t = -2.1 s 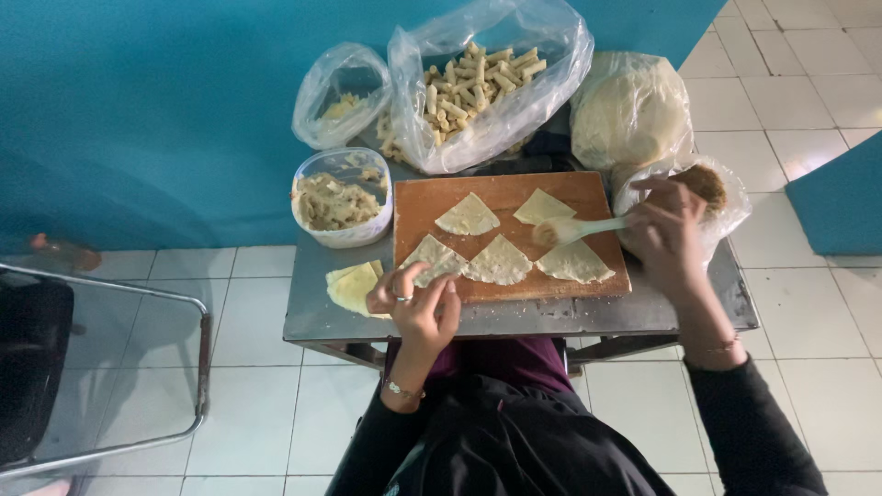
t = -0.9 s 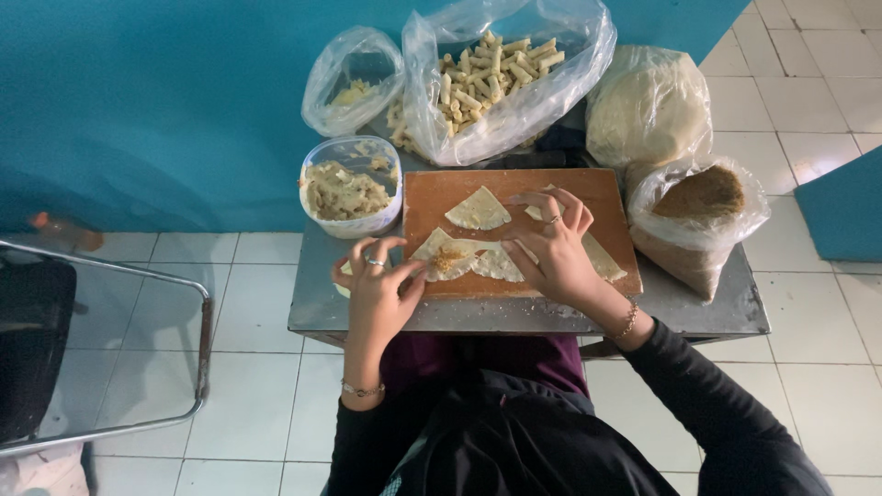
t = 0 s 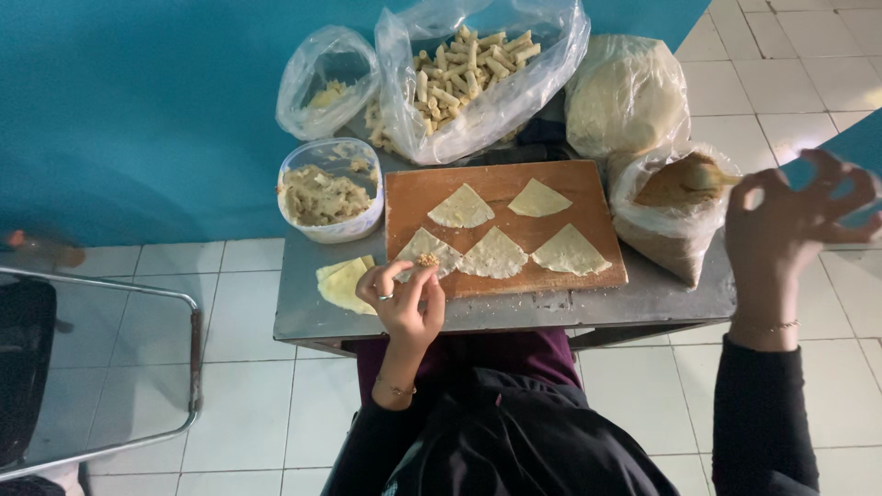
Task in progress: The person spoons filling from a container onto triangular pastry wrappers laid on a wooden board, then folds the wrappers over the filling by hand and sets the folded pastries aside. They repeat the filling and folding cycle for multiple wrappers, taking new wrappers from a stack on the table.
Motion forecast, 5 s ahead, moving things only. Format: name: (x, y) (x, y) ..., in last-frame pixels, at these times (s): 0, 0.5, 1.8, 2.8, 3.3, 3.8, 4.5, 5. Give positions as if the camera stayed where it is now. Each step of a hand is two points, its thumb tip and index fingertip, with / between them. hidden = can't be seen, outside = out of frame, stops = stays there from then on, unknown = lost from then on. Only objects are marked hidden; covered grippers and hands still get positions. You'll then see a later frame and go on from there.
white plastic spoon: (719, 179) (704, 180) (517, 253) (526, 256) (729, 175) (693, 168) (665, 208) (603, 246)
left hand: (432, 277)/(435, 268) (433, 276)/(436, 269) (441, 276)/(445, 268) (440, 276)/(445, 267) (438, 275)/(445, 267) (439, 273)/(443, 266) (459, 276)/(462, 268) (552, 284)/(565, 259)
right hand: (761, 211)/(755, 221) (756, 179)/(743, 192) (560, 275)/(559, 271) (566, 278)/(559, 278) (760, 198)/(754, 208) (724, 174)/(717, 173) (717, 213)/(712, 221) (648, 243)/(646, 240)

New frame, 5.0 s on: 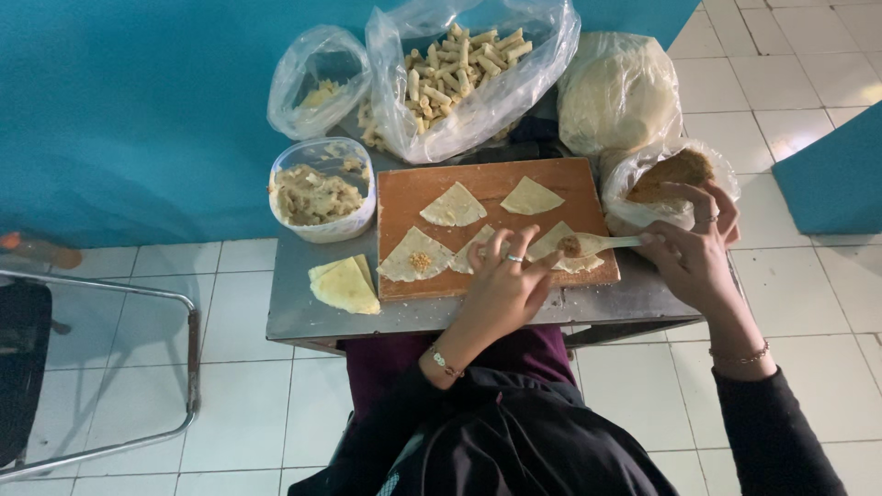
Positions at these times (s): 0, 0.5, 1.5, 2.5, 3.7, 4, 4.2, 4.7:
white plastic spoon: (598, 244) (593, 245) (607, 208) (551, 185) (510, 184) (476, 193) stops
left hand: (547, 282)/(559, 257) (541, 275)/(562, 249) (507, 245)/(532, 216) (508, 219)/(523, 193) (453, 232)/(477, 200) (432, 248)/(454, 208) stops
right hand: (642, 240)/(640, 238) (639, 245)/(638, 245) (649, 211)/(652, 211) (592, 179)/(594, 173) (548, 177)/(552, 175) (508, 186)/(509, 185) (505, 189)/(509, 189) (503, 194)/(507, 191)

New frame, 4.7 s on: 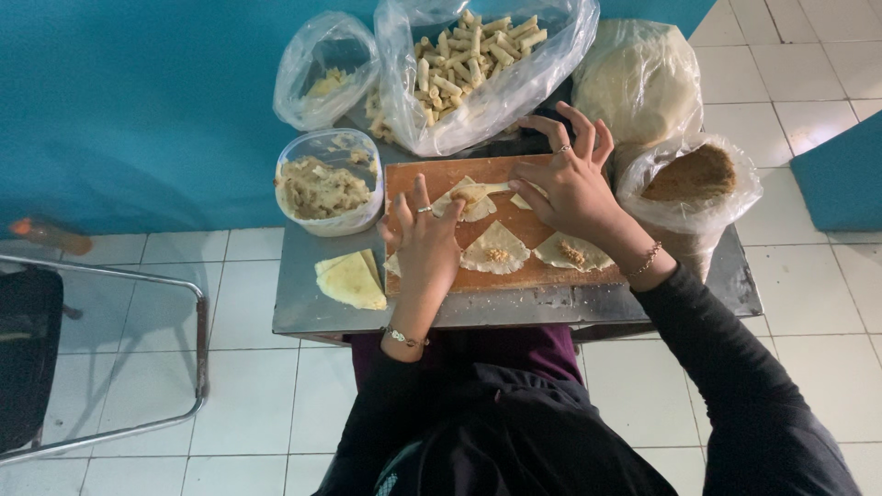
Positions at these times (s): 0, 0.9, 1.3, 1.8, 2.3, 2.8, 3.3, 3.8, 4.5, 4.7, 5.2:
white plastic spoon: (484, 189) (486, 191) (484, 191) (489, 187) (648, 156) (669, 168) (691, 180) stops
left hand: (443, 236)/(461, 205) (449, 231)/(464, 208) (450, 234)/(473, 202) (450, 226)/(460, 206) (461, 207)/(455, 207) (465, 258)/(459, 252) (472, 255)/(470, 250) (487, 250)/(496, 233) (491, 258)/(512, 229) (494, 257)/(511, 224) (497, 256)/(503, 236)
right hand: (513, 188)/(517, 184) (515, 192)/(520, 190) (514, 193)/(518, 192) (527, 189)/(531, 187) (705, 196)/(701, 189) (691, 181)/(718, 170) (523, 260)/(535, 248) (514, 254)/(525, 252) (515, 252)/(522, 244) (512, 259)/(522, 250) (521, 269)/(511, 239)

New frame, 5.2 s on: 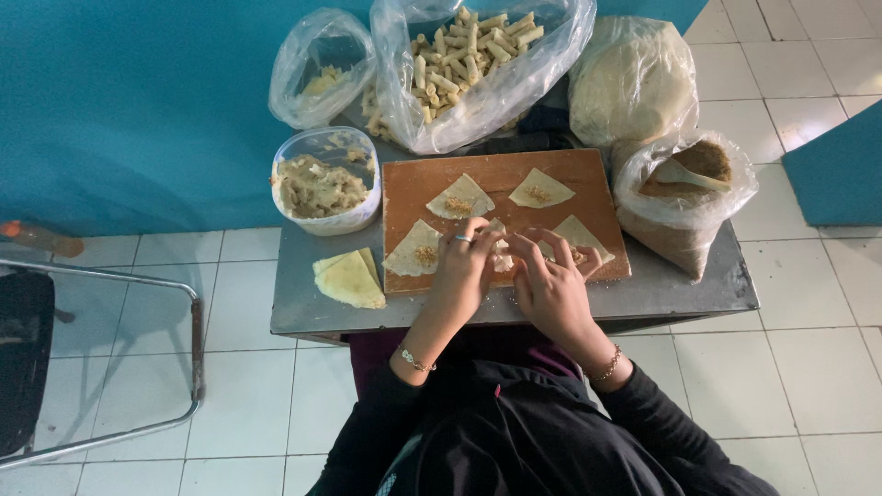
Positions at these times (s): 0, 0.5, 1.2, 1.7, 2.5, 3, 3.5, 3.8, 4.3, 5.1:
triangular pastry wrapper: (500, 248) (496, 244) (496, 239) (493, 237) (492, 234) (494, 232) (495, 228) (494, 228) (496, 223) (480, 263)
left hand: (494, 254)/(501, 234) (502, 269)/(496, 256) (497, 254)/(493, 253) (498, 264)/(491, 258) (485, 255)/(490, 249) (490, 246)/(491, 243) (483, 242)/(487, 231) (487, 242)/(490, 226) (475, 243)/(486, 216) (394, 261)/(397, 242)
right hand: (519, 266)/(509, 237) (514, 275)/(510, 237) (516, 260)/(516, 223) (506, 255)/(505, 247) (505, 257)/(508, 249) (500, 251)/(498, 238) (503, 247)/(500, 237) (508, 247)/(503, 232) (516, 238)/(496, 227) (492, 274)/(480, 257)

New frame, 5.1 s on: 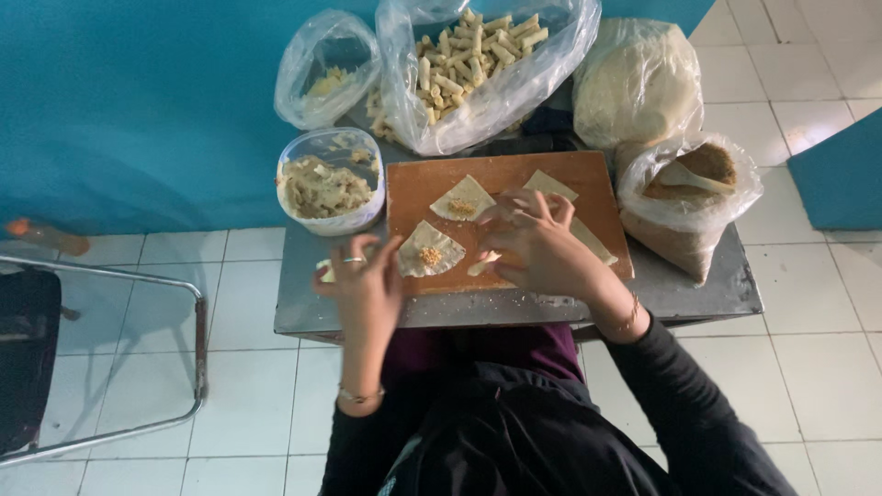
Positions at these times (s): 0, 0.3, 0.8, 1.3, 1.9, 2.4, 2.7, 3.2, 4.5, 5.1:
triangular pastry wrapper: (482, 265) (507, 17) hidden hidden hidden hidden hidden hidden hidden hidden
triangular pastry wrapper: (430, 252) (426, 252) (427, 252) (427, 247) (425, 239) (427, 244) (427, 241) (426, 238) (428, 234) (426, 230)
left hand: (397, 261)/(400, 242) (392, 267)/(386, 258) (398, 265)/(391, 268) (426, 250)/(422, 241) (437, 260)/(436, 237) (430, 270)/(431, 255) (430, 258)/(427, 252) (435, 263)/(425, 256) (429, 250)/(422, 243) (421, 243)/(421, 239)
right hand: (495, 275)/(483, 258) (511, 143)/(502, 84) (460, 268)/(473, 256) (457, 257)/(460, 246) (450, 264)/(449, 221) (449, 277)/(441, 217) (444, 268)/(440, 223) (452, 262)/(442, 251) (441, 255)/(436, 243) (437, 246)/(434, 235)

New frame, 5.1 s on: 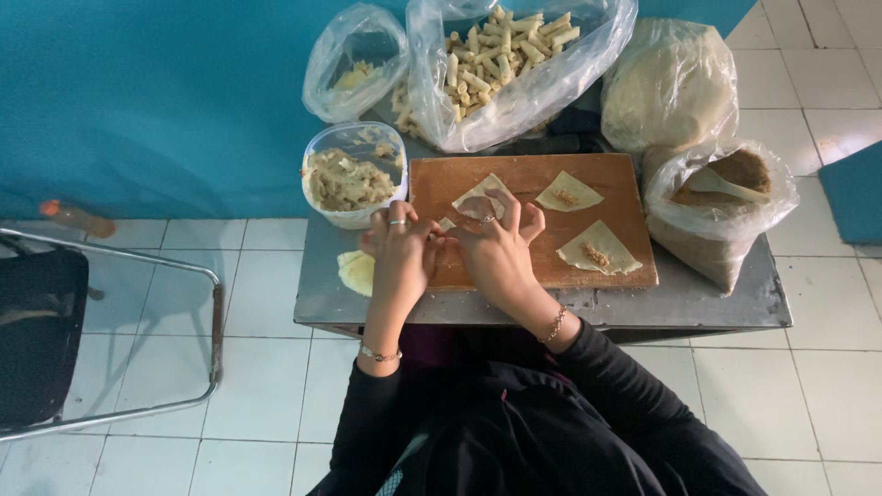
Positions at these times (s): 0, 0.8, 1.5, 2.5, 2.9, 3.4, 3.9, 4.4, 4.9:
triangular pastry wrapper: (445, 227) (445, 219) (444, 216) (515, 7) stops
left hand: (438, 240)/(439, 235) (434, 232)/(436, 220) (437, 230)/(434, 215) (569, 261)/(555, 245) (564, 256)/(569, 243) (586, 255)/(593, 227) (585, 268)/(596, 237) (585, 279)/(602, 238) (572, 264)/(573, 258)
right hand: (455, 244)/(452, 233) (463, 237)/(448, 217) (452, 221)/(445, 210) (623, 277)/(641, 254) (614, 272)/(629, 253) (617, 269)/(632, 254) (613, 268)/(625, 248) (595, 263)/(616, 234) (602, 280)/(616, 239)

